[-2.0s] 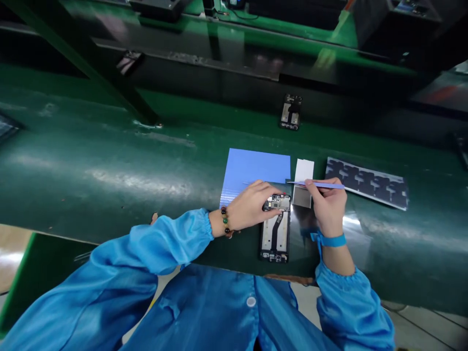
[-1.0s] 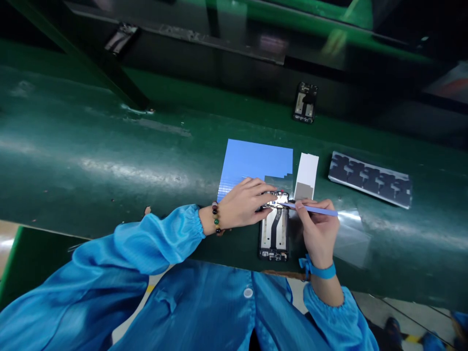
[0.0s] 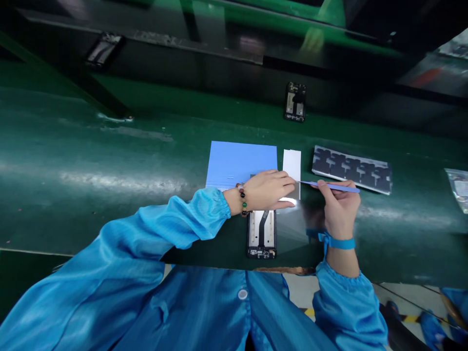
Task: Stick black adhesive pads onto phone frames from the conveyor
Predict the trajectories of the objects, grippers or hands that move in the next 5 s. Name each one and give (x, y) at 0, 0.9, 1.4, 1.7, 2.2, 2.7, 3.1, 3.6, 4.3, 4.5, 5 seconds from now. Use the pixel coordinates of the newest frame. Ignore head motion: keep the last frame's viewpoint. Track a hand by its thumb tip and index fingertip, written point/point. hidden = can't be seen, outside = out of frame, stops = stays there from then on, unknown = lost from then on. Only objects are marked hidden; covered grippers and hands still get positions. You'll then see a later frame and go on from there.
purple tweezers: (331, 186) (330, 225) (290, 266) (291, 267) (326, 240) (324, 238) (332, 241) (342, 241) (339, 237) (315, 229) (300, 230)
clear sheet of black adhesive pads: (352, 170) (352, 170) (352, 170) (352, 170) (352, 170) (356, 169) (361, 169) (332, 243) (328, 240) stops
black adhesive pad: hidden hidden hidden hidden hidden hidden hidden hidden (303, 229) (278, 223) (245, 214)
left hand: (295, 207)/(291, 191) (273, 217)/(275, 212) (252, 259)/(248, 261) (254, 259)/(248, 260) (320, 175)/(326, 169) (322, 172)/(321, 173) (322, 168)/(324, 170) (294, 252)/(295, 235) (283, 240)/(281, 219) (261, 207)/(268, 193) (260, 209)/(264, 197)
right hand: (319, 180)/(331, 186) (315, 217)/(330, 228) (276, 257)/(289, 268) (279, 257)/(293, 268) (313, 230)/(321, 233) (313, 230)/(319, 231) (322, 234)/(329, 238) (329, 234)/(340, 241) (330, 229)/(342, 240) (307, 223)/(318, 233) (288, 217)/(300, 231)

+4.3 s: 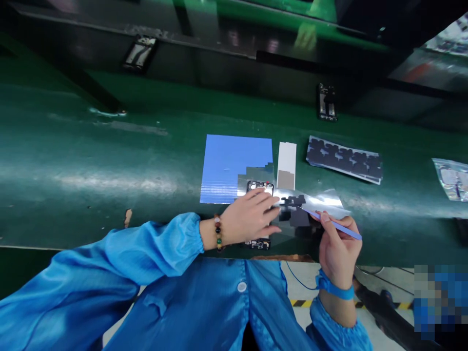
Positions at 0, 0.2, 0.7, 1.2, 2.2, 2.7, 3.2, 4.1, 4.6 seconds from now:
purple tweezers: (332, 223) (310, 216) (295, 218) (294, 217) (324, 215) (321, 213) (319, 211) (297, 167) (296, 170)
black phone frame: (259, 214) (257, 216) (258, 218) (258, 217) (248, 128) (275, 101) stops
black phone frame: (140, 53) (140, 53) (140, 53) (140, 53) (140, 53) (140, 53) (188, 121) (251, 209) (253, 214)
black adhesive pad: (295, 210) (274, 204) (253, 200) (255, 199) (269, 130) (277, 95) stops
left hand: (279, 228)/(277, 208) (257, 198)/(264, 184) (256, 200)/(259, 188) (256, 199)/(259, 188) (246, 141)/(253, 131) (203, 85)/(197, 74) unknown
right hand: (323, 216)/(335, 227) (301, 211)/(313, 220) (283, 206)/(295, 219) (284, 206)/(295, 219) (314, 201)/(323, 212) (313, 200)/(320, 211) (310, 200)/(319, 210) (288, 162)/(300, 168) (287, 165)/(302, 174)

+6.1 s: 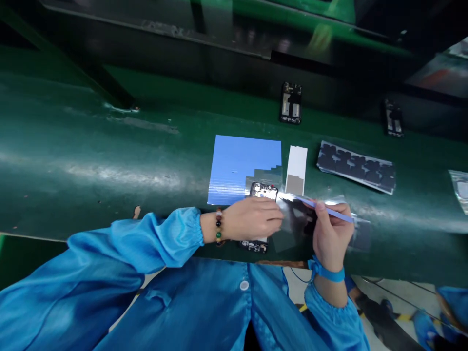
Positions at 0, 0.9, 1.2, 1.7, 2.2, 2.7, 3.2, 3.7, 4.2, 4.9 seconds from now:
purple tweezers: (325, 210) (344, 228) (309, 219) (302, 219) (300, 219) (300, 218) (337, 204) (334, 186) (341, 194) (286, 263)
black phone frame: (260, 217) (260, 218) (260, 221) (263, 223) (263, 223) (263, 223) (260, 225) (259, 227) (259, 227) (263, 217)
black adhesive pad: hidden (311, 212) (268, 205) (255, 204) (254, 203) (254, 203) (254, 208) (260, 216) stops
left hand: (280, 228)/(277, 223) (264, 203)/(270, 192) (259, 202)/(264, 192) (260, 204)/(266, 193) (260, 204)/(265, 194) (261, 204)/(265, 195) (260, 206)/(273, 199) (293, 203)/(295, 185) (288, 215)/(290, 193) (245, 256)/(243, 255)
right hand: (321, 206)/(331, 214) (337, 222)/(350, 233) (301, 211)/(313, 224) (293, 209)/(305, 222) (291, 209)/(303, 221) (291, 209)/(303, 221) (339, 200)/(340, 208) (324, 178)/(338, 186) (331, 188)/(346, 198) (274, 253)/(288, 266)

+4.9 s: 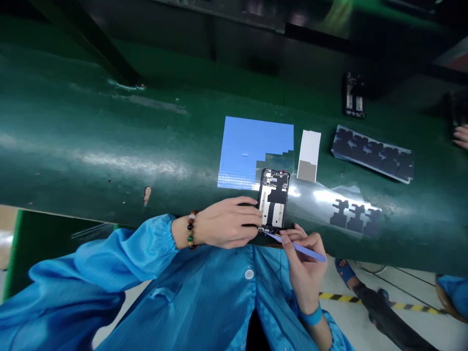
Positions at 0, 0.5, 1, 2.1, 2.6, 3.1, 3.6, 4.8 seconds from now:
purple tweezers: (296, 246) (296, 247) (348, 227) (361, 171) (313, 156) (303, 151) (304, 142) (309, 156)
black phone frame: (273, 202) (273, 202) (266, 215) (251, 47) stops
left hand: (255, 238)/(252, 237) (257, 237)/(259, 236) (252, 253)/(254, 252) (238, 100)/(237, 88) (238, 102)/(238, 94) (227, 93)/(221, 82) (226, 92)/(225, 84) (226, 93)/(232, 90)
right hand: (284, 236)/(299, 248) (282, 237)/(296, 248) (337, 213)/(352, 229) (350, 163)/(357, 164) (299, 149)/(299, 150) (301, 153)/(303, 138) (317, 147)/(298, 153) (310, 145)/(295, 145)

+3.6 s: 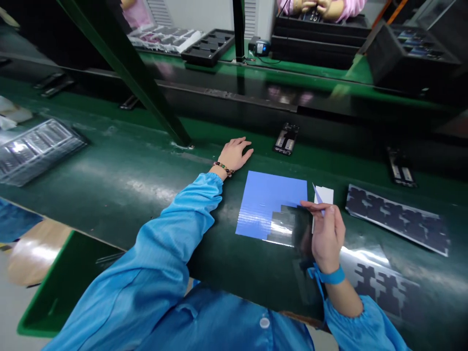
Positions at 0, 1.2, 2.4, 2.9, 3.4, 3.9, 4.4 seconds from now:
purple tweezers: (319, 200) (324, 214) (328, 211) (322, 212) stops
left hand: (252, 150)/(251, 144) (251, 151)/(256, 148) (252, 151)/(258, 151) stops
right hand: (332, 207)/(314, 209) (325, 205)/(311, 201) (340, 208)/(314, 199) (329, 207)/(310, 208) (324, 206)/(309, 209) (322, 206)/(307, 212) (321, 206)/(307, 215)

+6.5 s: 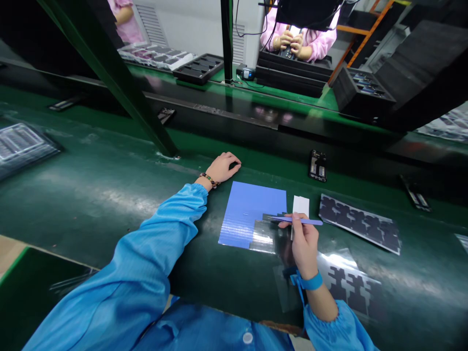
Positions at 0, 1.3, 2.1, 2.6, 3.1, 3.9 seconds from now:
purple tweezers: (295, 219) (296, 220) (298, 216) (297, 216) (321, 213) (306, 218)
black phone frame: (165, 117) (165, 117) (180, 118) (201, 125) (262, 201) (272, 250)
left hand: (239, 166)/(240, 165) (234, 160)/(233, 158) (189, 124)/(167, 121) (209, 136)/(196, 130) (254, 180)/(252, 184) (275, 247)/(279, 235)
right hand: (295, 214)/(284, 219) (295, 214)/(284, 222) (299, 210)/(287, 220) (297, 210)/(290, 212) (316, 210)/(313, 206) (296, 214)/(306, 218)

